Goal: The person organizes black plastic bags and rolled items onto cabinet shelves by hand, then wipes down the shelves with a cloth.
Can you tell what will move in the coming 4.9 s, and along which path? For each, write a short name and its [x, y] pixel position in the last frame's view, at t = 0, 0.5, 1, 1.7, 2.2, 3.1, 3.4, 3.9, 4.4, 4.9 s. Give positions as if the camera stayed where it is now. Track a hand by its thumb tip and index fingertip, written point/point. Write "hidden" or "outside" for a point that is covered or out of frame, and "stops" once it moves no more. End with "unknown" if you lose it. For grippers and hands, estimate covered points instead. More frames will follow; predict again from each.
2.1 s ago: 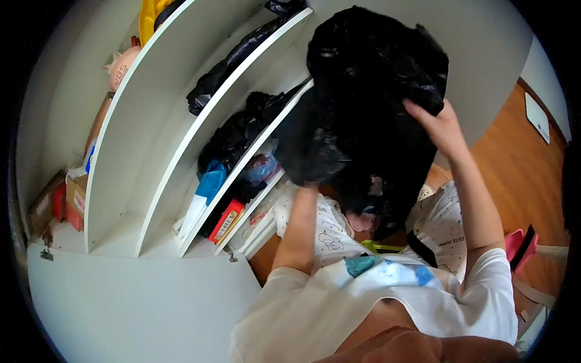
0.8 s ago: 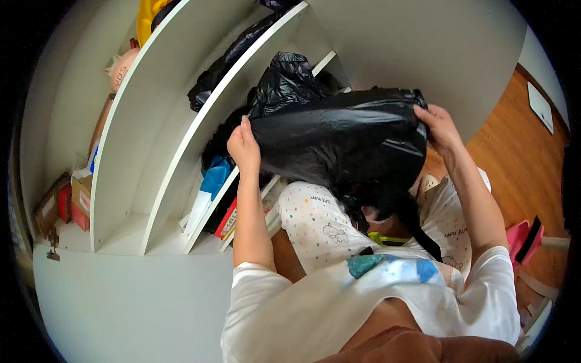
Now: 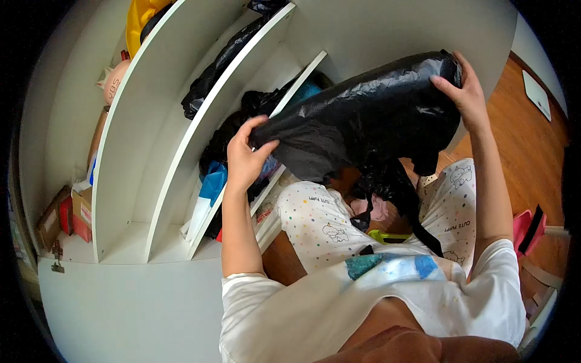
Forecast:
large black plastic bag: [359, 113] [294, 116] [300, 235] [280, 253] [258, 200] [274, 214] [303, 201] [311, 206] [313, 175] [305, 132]
small black plastic bag: [386, 184] [386, 184] [386, 184] [389, 192] [370, 172] stops
left hand: [276, 142]/[267, 120] [193, 149]/[181, 156] [198, 244]/[207, 246] [172, 243]/[184, 250] [135, 184]/[141, 183] [248, 245]/[235, 244] [318, 144]/[306, 145] [351, 165]/[340, 161] [254, 180]/[243, 167] [268, 165]/[262, 135]
right hand: [437, 73]/[444, 60] [418, 76]/[424, 70] [393, 223]/[379, 225] [404, 178]/[401, 174] [283, 141]/[275, 150] [299, 232]/[285, 221] [319, 232]/[307, 220] [341, 201]/[345, 195] [368, 168]/[365, 173] [350, 96]/[334, 110]

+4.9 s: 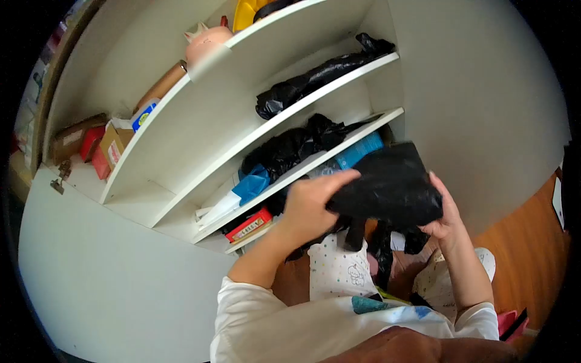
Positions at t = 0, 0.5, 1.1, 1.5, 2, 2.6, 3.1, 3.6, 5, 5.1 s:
large black plastic bag: [386, 186] [296, 48] [317, 51] [318, 60] [332, 61] [319, 67] [339, 59] [319, 69] stops
small black plastic bag: [395, 243] [395, 243] [395, 243] [395, 243] [395, 243] [395, 243] [395, 243] [395, 243] [411, 192] [398, 197]
left hand: [343, 201]/[354, 174] [304, 82]/[317, 65] [353, 61]/[337, 51] [352, 55]/[337, 40] [349, 55]/[327, 47] [306, 97]/[292, 92] [339, 74]/[322, 52] [392, 151]/[389, 146] [369, 179]/[373, 173] [359, 179]/[365, 175]
right hand: [429, 171]/[411, 177] [434, 190]/[427, 193] [435, 189]/[433, 191] [432, 193]/[429, 194] [429, 191]/[426, 192] [425, 192]/[422, 194] [430, 190]/[427, 193] [446, 182]/[442, 183] [430, 198]/[446, 184] [425, 208]/[433, 198]

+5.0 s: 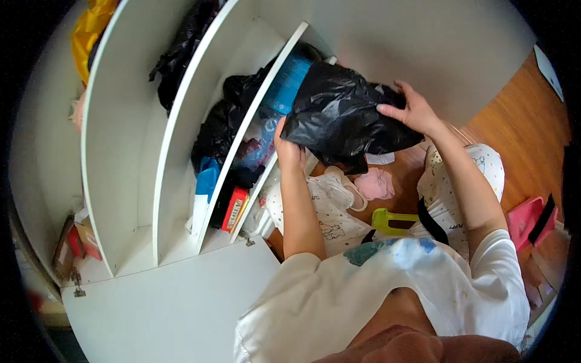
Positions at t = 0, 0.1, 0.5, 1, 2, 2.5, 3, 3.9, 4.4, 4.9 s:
small black plastic bag: [350, 113] [338, 126] [365, 132] [383, 123] [345, 201] [388, 186] [335, 115] [368, 153] [353, 150] [358, 118]
left hand: [295, 121]/[297, 112] [285, 126]/[291, 117] [291, 146]/[287, 141] [397, 150]/[360, 114] [278, 147]/[274, 131] [398, 165]/[391, 130] [322, 121]/[307, 116] [352, 139]/[358, 135] [321, 119]/[314, 106] [342, 129]/[320, 107]
right hand: [381, 109]/[399, 81] [382, 121]/[391, 103] [405, 79]/[402, 87] [380, 95]/[382, 105] [383, 114]/[381, 106] [362, 167]/[349, 157] [408, 84]/[374, 99] [419, 64]/[416, 49] [377, 122]/[375, 109] [390, 97]/[380, 98]

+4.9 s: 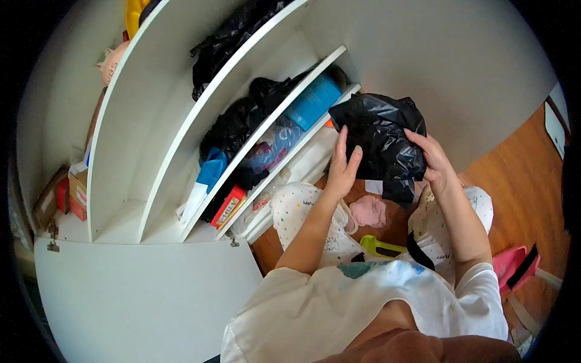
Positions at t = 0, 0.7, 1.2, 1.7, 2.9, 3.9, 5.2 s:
small black plastic bag: [383, 141] [189, 17] outside outside hidden hidden [245, 15]
crumpled black plastic bag: [231, 129] [231, 129] [231, 129] [231, 129] [217, 136] [281, 149] [366, 228]
black plastic bag with handles: [271, 93] [271, 93] [271, 93] [271, 93] [271, 93] [271, 93] [298, 104]
left hand: [359, 150]/[344, 126] [229, 65]/[213, 46] [258, 0]/[256, 0] outside [240, 119]/[220, 108] [328, 136]/[314, 120] [291, 139]/[287, 130]
right hand: [408, 130]/[399, 129] [407, 122]/[397, 116] [389, 150]/[382, 144] [385, 150]/[380, 147] [186, 286]/[206, 289] [321, 176]/[328, 126] [390, 212]/[394, 198]

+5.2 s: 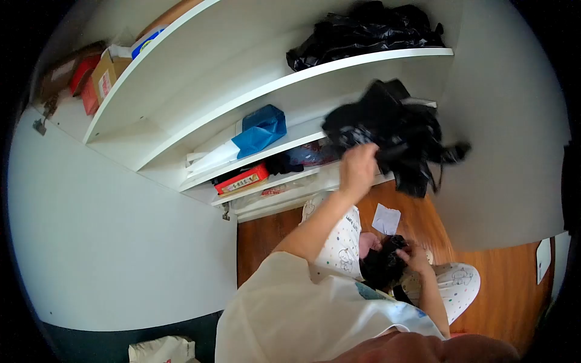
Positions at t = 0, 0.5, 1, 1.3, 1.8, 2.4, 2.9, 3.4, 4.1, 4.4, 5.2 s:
crumpled black plastic bag: [385, 263] [400, 255] stops
black plastic bag with handles: [390, 132] [440, 221] [416, 209] [437, 214] [432, 223] [395, 196] [412, 190] [423, 203] [412, 194] [426, 194] [442, 197]
left hand: [371, 158]/[374, 148] [419, 236]/[422, 227] [423, 257]/[428, 243] [395, 186]/[389, 181] [415, 209]/[418, 206] [370, 150]/[375, 148] [398, 169]/[404, 167] [403, 185]/[389, 142] [396, 177]/[397, 162] [417, 230]/[427, 201] [402, 208]/[424, 181]
right hand: [397, 257]/[404, 247] [451, 232]/[440, 222] [445, 226]/[441, 229] [467, 233]/[463, 225] [467, 227]/[455, 221] [436, 233]/[432, 235] [428, 211]/[437, 199] [452, 206]/[447, 198] [442, 219]/[444, 214] [452, 196]/[444, 195] [479, 205]/[478, 180]

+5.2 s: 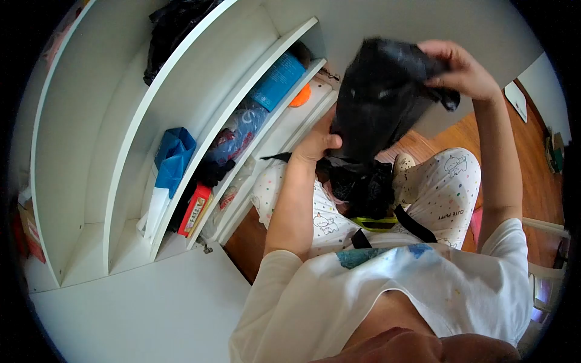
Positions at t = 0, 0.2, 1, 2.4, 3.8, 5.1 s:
crumpled black plastic bag: [365, 189] [365, 189] [365, 189] [397, 192] [383, 151] [375, 154]
black plastic bag with handles: [381, 100] [383, 84] [332, 119] [294, 143] outside [209, 0]
left hand: [337, 142]/[347, 96] [329, 156]/[360, 125] [279, 101]/[309, 81] [283, 154]/[286, 137] outside outside/[205, 15]
right hand: [426, 83]/[406, 57] [421, 32]/[408, 13] [385, 139]/[371, 132] [369, 181]/[361, 167] [396, 133]/[396, 125] [387, 140]/[385, 132]

